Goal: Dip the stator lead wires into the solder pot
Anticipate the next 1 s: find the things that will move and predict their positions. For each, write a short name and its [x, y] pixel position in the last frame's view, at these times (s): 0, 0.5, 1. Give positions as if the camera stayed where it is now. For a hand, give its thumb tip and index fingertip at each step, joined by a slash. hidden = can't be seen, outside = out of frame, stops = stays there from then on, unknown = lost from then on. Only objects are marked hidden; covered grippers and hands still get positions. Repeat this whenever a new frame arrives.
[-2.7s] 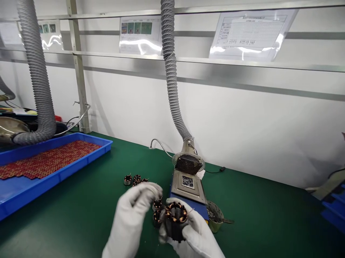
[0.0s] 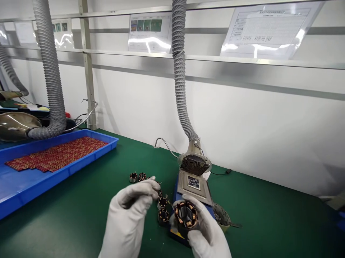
black stator with copper windings: [186, 218] [183, 220] [179, 222]
left hand: [157, 191]/[155, 190] [162, 185]/[157, 174] [173, 198]/[172, 189]

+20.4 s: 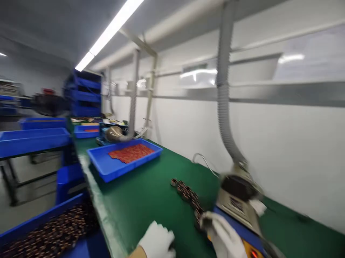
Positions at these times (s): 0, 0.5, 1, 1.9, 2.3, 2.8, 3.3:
black stator with copper windings: hidden [201, 224] [257, 223] [255, 236] [255, 231] [248, 223] [245, 224]
left hand: [176, 252]/[172, 244] [196, 229]/[200, 225] [248, 229]/[253, 212] [248, 240]/[258, 228] [249, 246]/[261, 229] [230, 197]/[233, 207] [237, 201]/[239, 210]

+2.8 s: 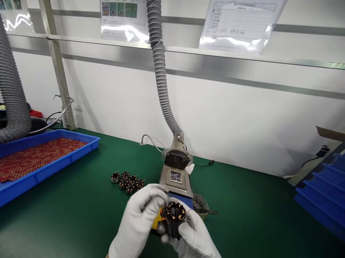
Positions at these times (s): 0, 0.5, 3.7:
black stator with copper windings: [175, 219] [172, 221] [168, 223]
left hand: [158, 191]/[162, 200] [165, 193]/[167, 202] [156, 189]/[153, 179]
right hand: [183, 222]/[168, 200] [180, 218]/[166, 201] [167, 226]/[174, 211]

